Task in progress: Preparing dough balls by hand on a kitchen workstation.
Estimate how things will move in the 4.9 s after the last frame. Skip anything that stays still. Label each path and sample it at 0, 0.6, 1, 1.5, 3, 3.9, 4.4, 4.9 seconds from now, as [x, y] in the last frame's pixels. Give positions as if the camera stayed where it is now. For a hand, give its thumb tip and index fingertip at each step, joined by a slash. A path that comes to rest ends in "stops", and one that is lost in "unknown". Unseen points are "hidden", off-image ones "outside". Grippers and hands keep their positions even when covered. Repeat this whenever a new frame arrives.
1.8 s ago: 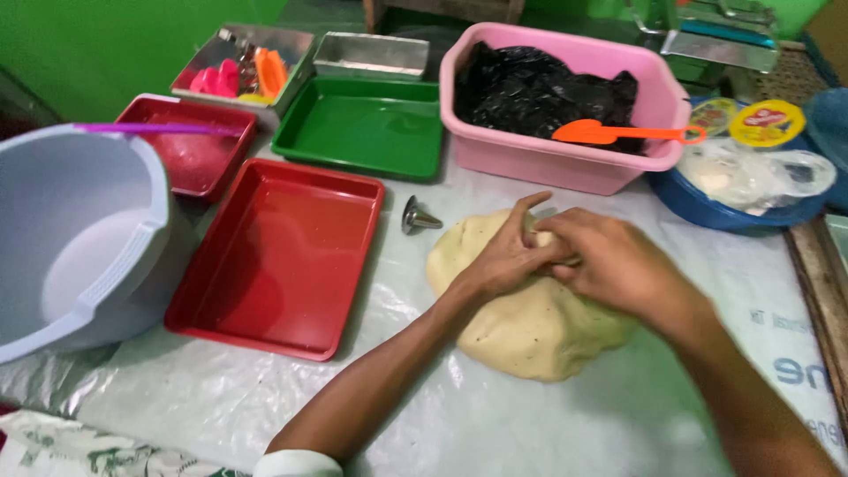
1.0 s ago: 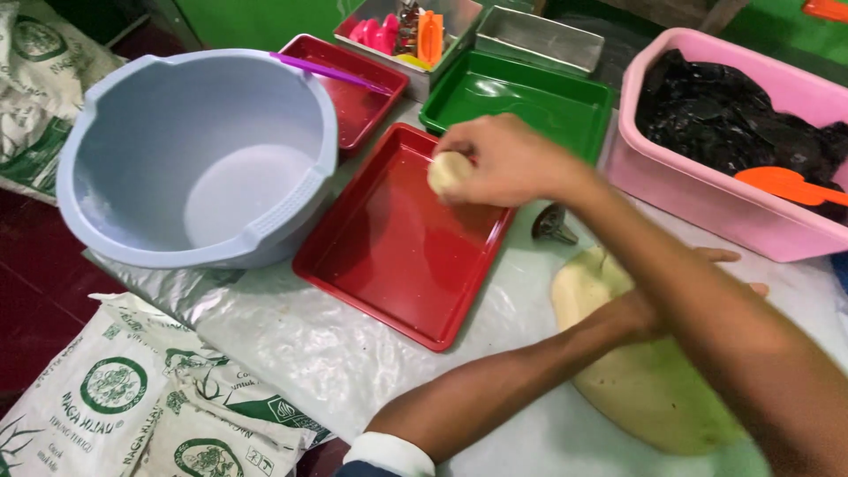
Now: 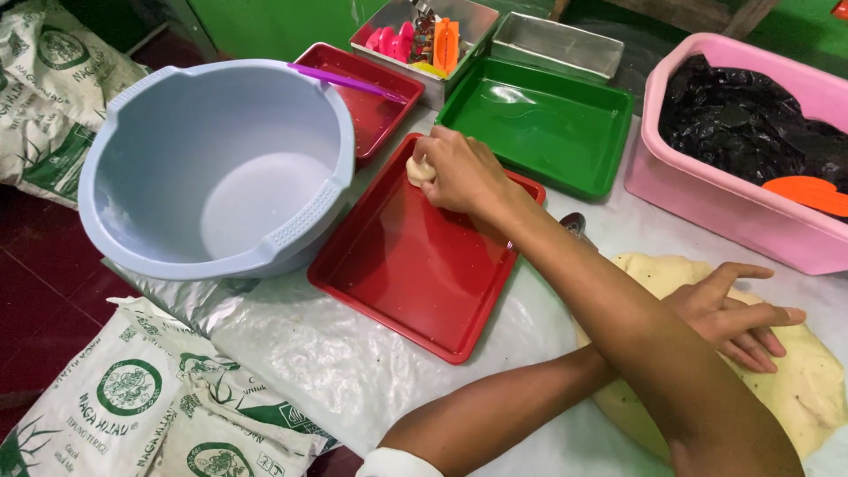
left hand: [781, 323]/[774, 282] [779, 342]/[774, 303] [805, 350]/[812, 334] outside outside outside outside outside
right hand: [430, 183]/[423, 162] [444, 174]/[443, 163] [836, 296]/[824, 263] outside outside outside outside outside

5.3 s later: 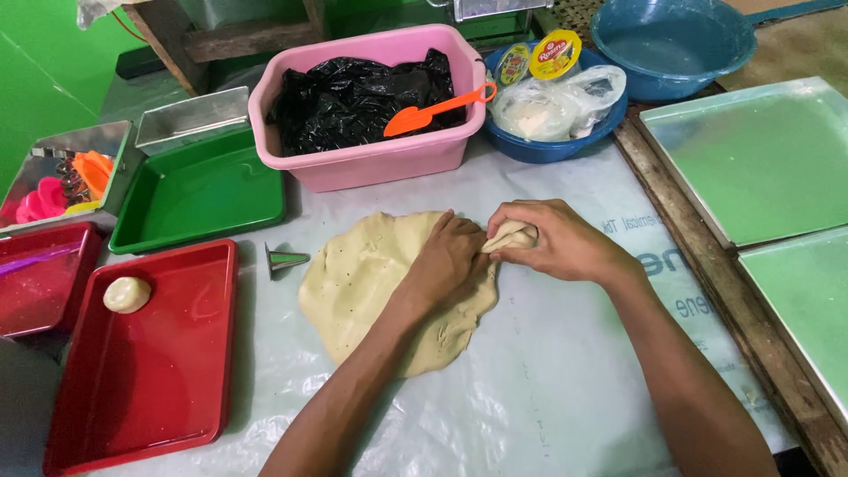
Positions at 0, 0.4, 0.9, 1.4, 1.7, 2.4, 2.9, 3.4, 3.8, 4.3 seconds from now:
small pale dough ball: [513, 236] [521, 224] [598, 180] [525, 220] [541, 232] [527, 218] [528, 222] [531, 213] [519, 219] [504, 228]
left hand: [489, 260]/[481, 259] [486, 255]/[485, 258] [487, 257]/[491, 256] [494, 272]/[487, 249] [497, 271]/[490, 252] [487, 252]/[494, 247] [502, 254]/[494, 259] [496, 242]/[498, 246] [496, 249]/[493, 249] [457, 205]/[465, 179]
right hand: [498, 256]/[493, 237] [503, 244]/[497, 232] [597, 170]/[575, 125] [522, 203]/[503, 183] [539, 176]/[528, 222] [544, 175]/[514, 194] [541, 173]/[512, 197] [510, 197]/[509, 175] [487, 213]/[487, 206] [513, 206]/[487, 210]

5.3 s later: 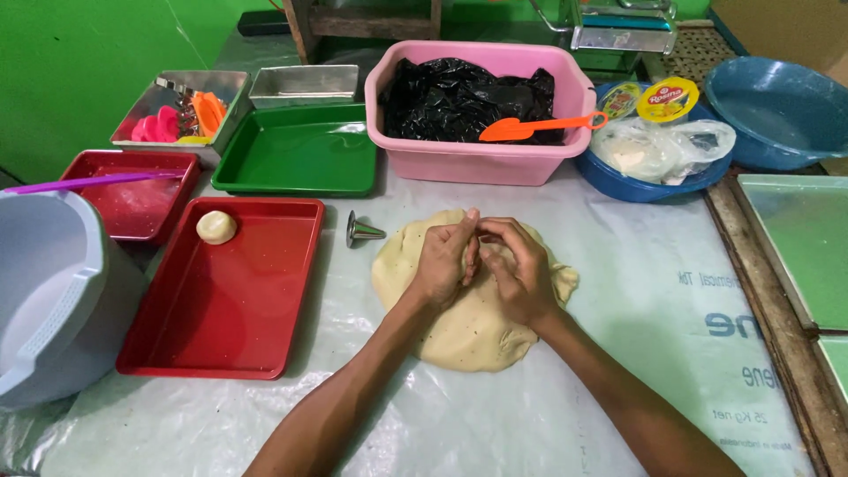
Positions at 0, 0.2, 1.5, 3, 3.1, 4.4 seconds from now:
small pale dough ball: [470, 254] [469, 257] [476, 262] [474, 254] [483, 245] [509, 260]
left hand: [474, 209]/[473, 261] [477, 207]/[486, 257] [489, 226]/[494, 256] [465, 197]/[489, 247] [449, 173]/[483, 212] [506, 267]/[483, 179]
right hand: [481, 249]/[473, 227] [486, 252]/[484, 218] [529, 235]/[527, 219] [498, 241]/[485, 206] [471, 256]/[465, 217] [546, 268]/[525, 173]

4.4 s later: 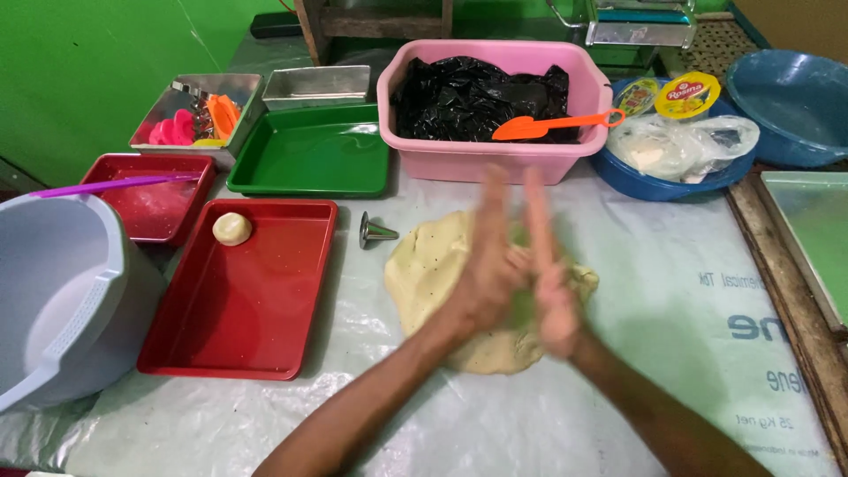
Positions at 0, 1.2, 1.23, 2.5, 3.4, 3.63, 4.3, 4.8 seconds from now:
small pale dough ball: [521, 260] [505, 274] [521, 274] [484, 273] [479, 267] [530, 262] [510, 230] [526, 256]
left hand: [518, 267]/[495, 178] [532, 298]/[475, 178] [552, 318]/[498, 187] [460, 236]/[440, 169] [448, 207]/[463, 174] [543, 263]/[527, 223] [531, 244]/[491, 191] [526, 245]/[506, 199]
right hand: [559, 267]/[537, 171] [552, 267]/[514, 192] [576, 255]/[534, 179] [506, 269]/[488, 212] [487, 294]/[474, 209] [563, 236]/[539, 171] [499, 256]/[503, 208] [494, 271]/[494, 243]

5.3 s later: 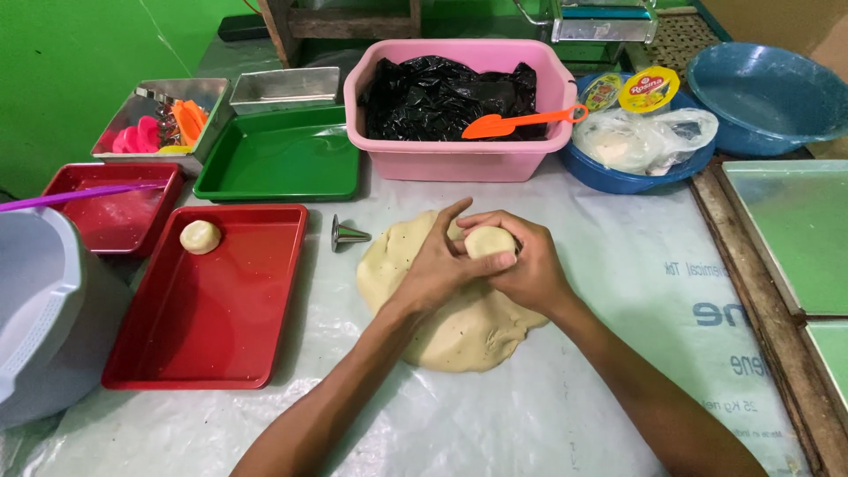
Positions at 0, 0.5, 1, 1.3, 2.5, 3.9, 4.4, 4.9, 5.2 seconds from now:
small pale dough ball: [489, 245] [485, 253] [481, 255] [471, 246] [465, 255] [488, 259] stops
left hand: [501, 259]/[465, 201] [496, 272]/[464, 199] [505, 286]/[484, 209] [499, 260]/[473, 203] [498, 276]/[491, 254] [497, 263]/[472, 206] [496, 260]/[474, 203] [504, 280]/[482, 201] [504, 273]/[480, 201]
right hand: [460, 266]/[465, 237] [456, 265]/[458, 245] [458, 278]/[461, 238] [467, 263]/[461, 224] [468, 257]/[450, 238] [459, 265]/[471, 229] [456, 277]/[461, 248] [459, 272]/[460, 250] [461, 269]/[466, 258]

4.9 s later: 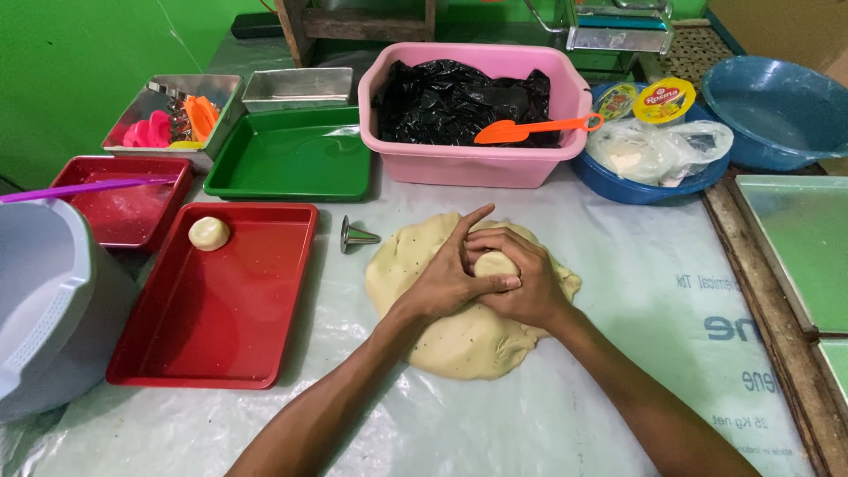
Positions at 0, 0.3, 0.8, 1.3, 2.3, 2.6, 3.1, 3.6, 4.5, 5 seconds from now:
small pale dough ball: [496, 269] [498, 268] [482, 251] [475, 244] [497, 265] [499, 271] [498, 272] [501, 269] stops
left hand: [511, 284]/[492, 204] [511, 277]/[489, 204] [504, 252]/[499, 217] [489, 226]/[509, 225] [506, 266]/[494, 236] [503, 259]/[473, 208] [507, 264]/[485, 208] [514, 278]/[491, 209] [511, 285]/[487, 207] [507, 271]/[481, 204]
right hand: [467, 275]/[469, 252] [468, 272]/[474, 260] [470, 268]/[480, 230] [471, 263]/[483, 223] [470, 270]/[479, 247] [467, 269]/[472, 255] [467, 278]/[474, 265] [469, 271]/[478, 261] [479, 265]/[483, 245] [472, 266]/[475, 249]

